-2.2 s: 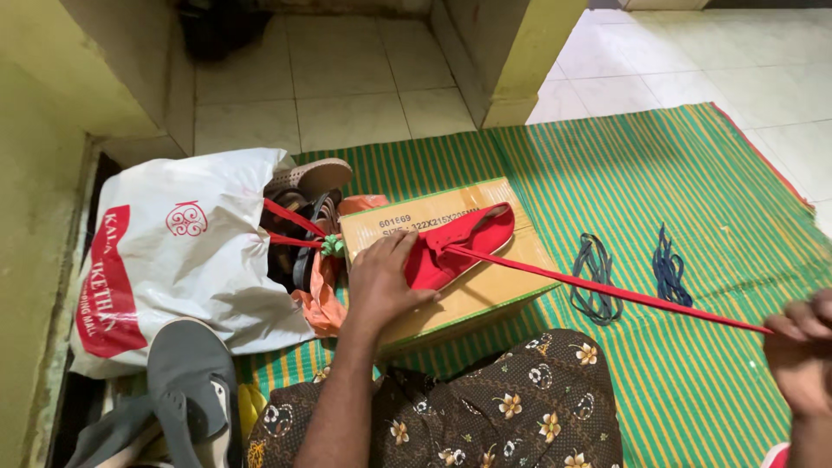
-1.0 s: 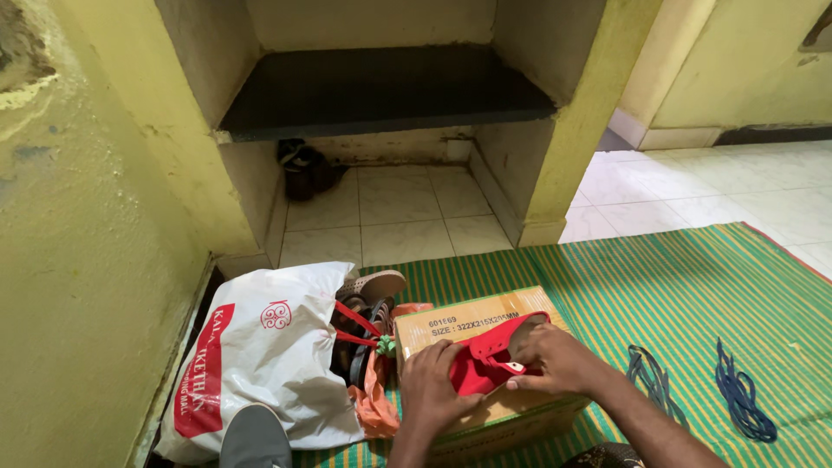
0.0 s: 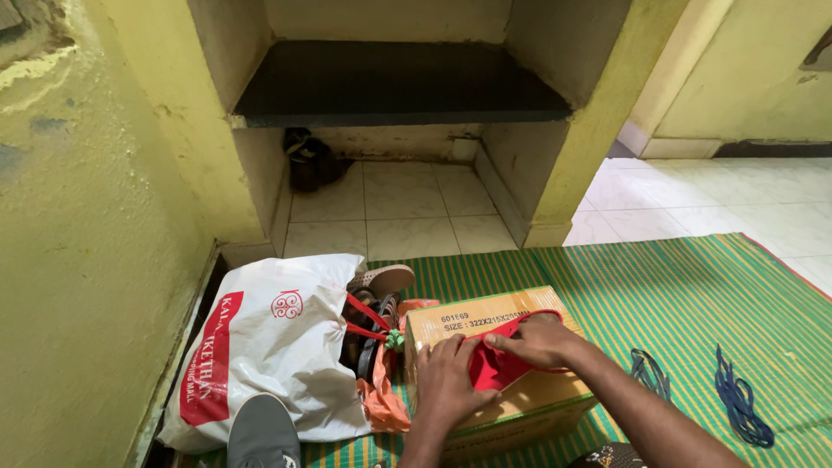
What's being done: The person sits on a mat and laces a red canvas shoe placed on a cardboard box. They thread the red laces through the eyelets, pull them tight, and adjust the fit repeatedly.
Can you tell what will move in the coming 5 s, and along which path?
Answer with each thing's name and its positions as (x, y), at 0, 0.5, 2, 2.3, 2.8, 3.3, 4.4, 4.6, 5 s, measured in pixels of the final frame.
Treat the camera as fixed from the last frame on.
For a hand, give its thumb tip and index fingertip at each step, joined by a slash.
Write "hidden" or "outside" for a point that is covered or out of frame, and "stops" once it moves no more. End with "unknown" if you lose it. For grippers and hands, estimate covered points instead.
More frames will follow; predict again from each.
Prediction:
red canvas shoe: (501, 356) (504, 356) (517, 363) (518, 355) (518, 349) (505, 377) (497, 378) (502, 382) (500, 384)
red shoelace: (543, 369) (543, 369) (543, 369) (543, 369) (543, 369) (543, 369) (543, 369) (539, 349) (537, 345)
left hand: (496, 398)/(473, 340) (496, 404)/(471, 337) (520, 396)/(493, 340) (525, 390)/(489, 344) (522, 380)/(495, 337) (525, 384)/(480, 311) (476, 330)/(477, 329) (473, 333)/(477, 344) (477, 333)/(479, 339)
right hand: (489, 338)/(522, 353) (498, 330)/(510, 344) (523, 325)/(519, 349) (513, 348)/(518, 294) (526, 330)/(518, 292) (496, 331)/(502, 281) (528, 327)/(506, 294) (541, 357)/(515, 333) (547, 361)/(543, 354)

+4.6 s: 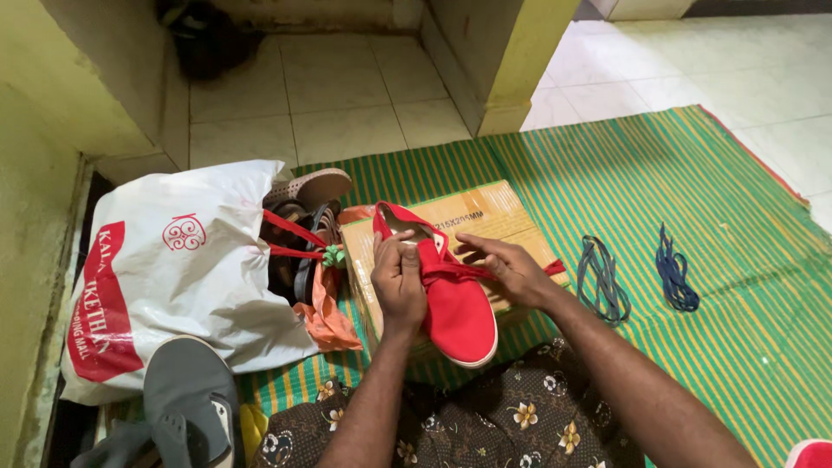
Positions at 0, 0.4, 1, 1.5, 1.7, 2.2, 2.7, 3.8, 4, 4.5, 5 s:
red shoelace: (478, 272) (476, 263) (487, 269) (499, 257) (507, 247) (503, 233) (515, 261) (472, 394) (467, 391) (655, 380) (713, 364)
left hand: (409, 242)/(416, 252) (415, 241)/(418, 246) (414, 239)/(417, 249) (424, 245)/(429, 243) (427, 249)/(432, 252) (452, 264)/(440, 234) (441, 271)/(443, 262) (485, 280)/(478, 269) (466, 285)/(462, 277) (589, 319)/(597, 301) (583, 285)/(584, 259)
right hand: (486, 260)/(459, 234) (493, 263)/(489, 255) (510, 256)/(512, 251) (524, 248)/(536, 256) (540, 226)/(544, 251) (541, 207)/(515, 195) (564, 253)/(551, 252) outside/(366, 461) outside (585, 336)/(547, 285) (627, 327)/(623, 308)

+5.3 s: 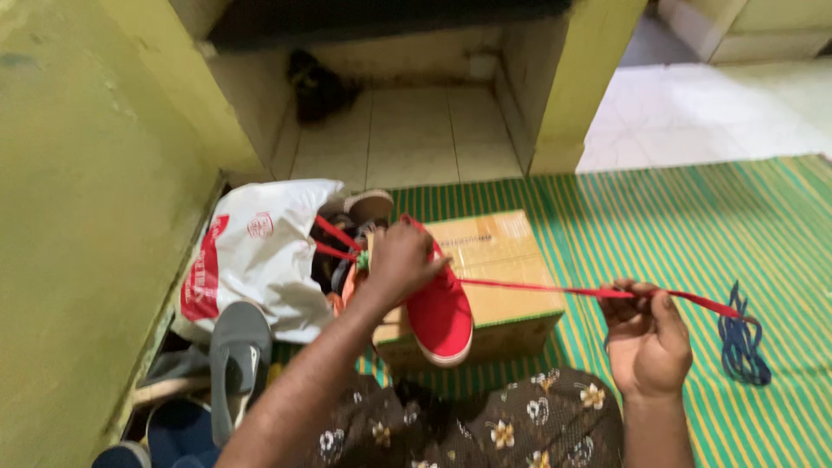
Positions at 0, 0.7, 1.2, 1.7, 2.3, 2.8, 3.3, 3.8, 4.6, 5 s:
red shoelace: (572, 291) (540, 286) (487, 283) (442, 266) (439, 261) (436, 262) (459, 271) (452, 278) (344, 157) (436, 161)
left hand: (449, 260)/(424, 254) (437, 261)/(430, 260) (433, 265)/(429, 267) (429, 266)/(427, 263) (435, 273)/(434, 264) (432, 270)/(430, 267) (432, 267)/(428, 265) (417, 255)/(421, 256) (235, 46)/(241, 48) (457, 116)/(435, 64)
right hand: (669, 297)/(643, 292) (639, 245)/(625, 238) (521, 243)/(518, 242) (452, 267)/(450, 262) (448, 269)/(447, 263) (441, 270)/(441, 261) (430, 328)/(444, 306) (420, 345)/(438, 304) (417, 351)/(443, 313) (418, 346)/(441, 306)

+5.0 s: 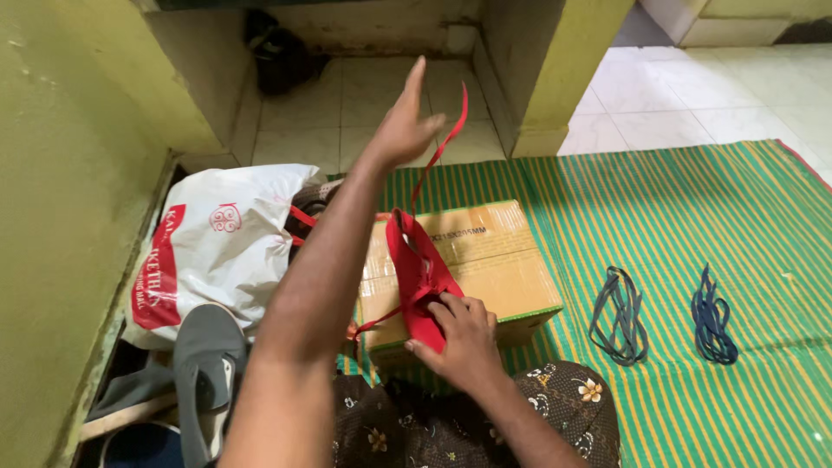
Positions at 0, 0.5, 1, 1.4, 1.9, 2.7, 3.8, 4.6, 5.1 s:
red canvas shoe: (424, 283) (426, 297) (422, 292) (423, 295) (422, 298) (416, 293) (387, 287) (390, 282) (409, 291)
red shoelace: (435, 159) (400, 312) (400, 312) (400, 312) (400, 312) (400, 312) (325, 293) (271, 301) (285, 305)
left hand: (451, 106)/(428, 46) (436, 250)/(405, 256) (431, 240)/(418, 242) (453, 226)/(442, 229) (444, 269)/(437, 216) (397, 254)/(397, 241) (283, 316)/(304, 303) (86, 307)/(107, 289) (168, 292)/(196, 269)
right hand: (411, 351)/(432, 307) (408, 354)/(435, 304) (413, 329)/(450, 270) (411, 331)/(439, 286) (409, 330)/(448, 280) (407, 335)/(454, 271) (383, 294)/(373, 277) (376, 297)/(373, 282) (420, 279)/(421, 253)

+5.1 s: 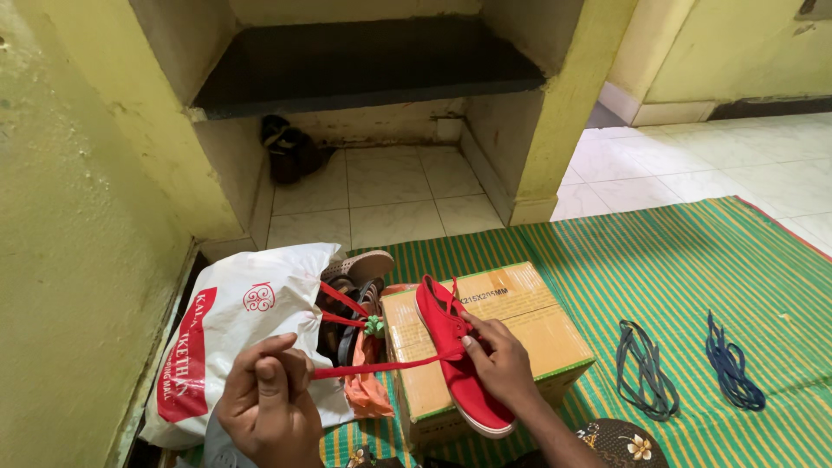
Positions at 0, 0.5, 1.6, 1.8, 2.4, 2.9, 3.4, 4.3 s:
red canvas shoe: (458, 351) (458, 347) (470, 360) stops
red shoelace: (377, 368) (429, 382) (457, 351) (454, 349) (458, 346) (458, 345) (460, 338) (527, 201)
left hand: (267, 364)/(285, 340) (420, 330)/(426, 321) (448, 349)/(445, 346) (449, 347)/(445, 346) (453, 343)/(448, 341) (454, 342)/(449, 339) (456, 344)/(455, 309) (444, 331)/(450, 323)
right hand: (468, 338)/(465, 312) (460, 338)/(455, 315) (463, 331)/(460, 334) (467, 334)/(461, 336) (464, 340)/(456, 328) (463, 338)/(458, 328) (465, 335)/(460, 336) (604, 37)/(597, 46)

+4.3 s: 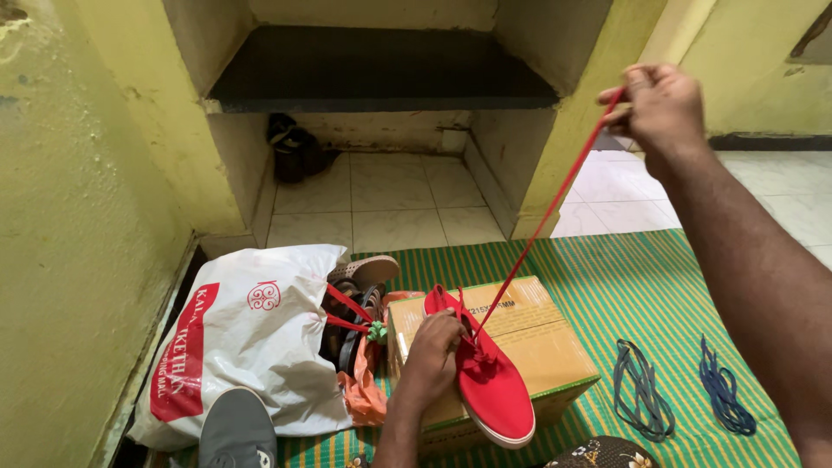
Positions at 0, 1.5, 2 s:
red shoelace: (546, 217) (481, 241) (466, 331)
left hand: (455, 338)/(462, 332) (481, 354)/(462, 342) (478, 352)/(462, 342)
right hand: (634, 69)/(625, 76) (490, 128)/(479, 128) (398, 213)/(388, 180)

